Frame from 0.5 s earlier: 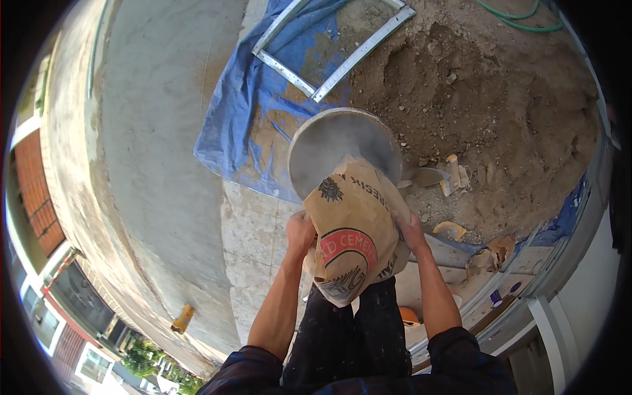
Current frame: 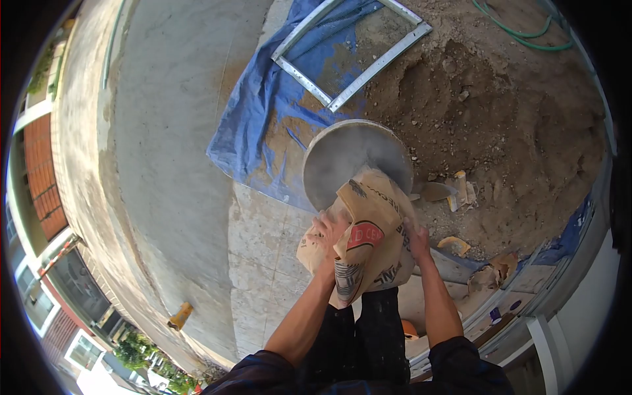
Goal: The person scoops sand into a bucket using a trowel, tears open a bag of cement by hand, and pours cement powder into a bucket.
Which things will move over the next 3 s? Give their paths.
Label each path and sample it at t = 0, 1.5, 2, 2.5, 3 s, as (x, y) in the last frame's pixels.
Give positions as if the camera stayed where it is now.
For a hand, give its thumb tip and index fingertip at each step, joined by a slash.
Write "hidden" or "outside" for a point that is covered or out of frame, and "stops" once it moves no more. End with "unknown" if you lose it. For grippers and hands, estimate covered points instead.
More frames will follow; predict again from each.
brown paper cement bag: (365, 235) (354, 246) (357, 273) (425, 313) (425, 312)
left hand: (357, 224)/(342, 206) (290, 262)/(297, 253) (293, 286)/(305, 268) (407, 334)/(424, 321) (441, 299)/(437, 302)
right hand: (405, 217)/(403, 220) (408, 227)/(405, 227) (410, 249)/(409, 243) (438, 301)/(434, 296) (419, 323)/(420, 318)

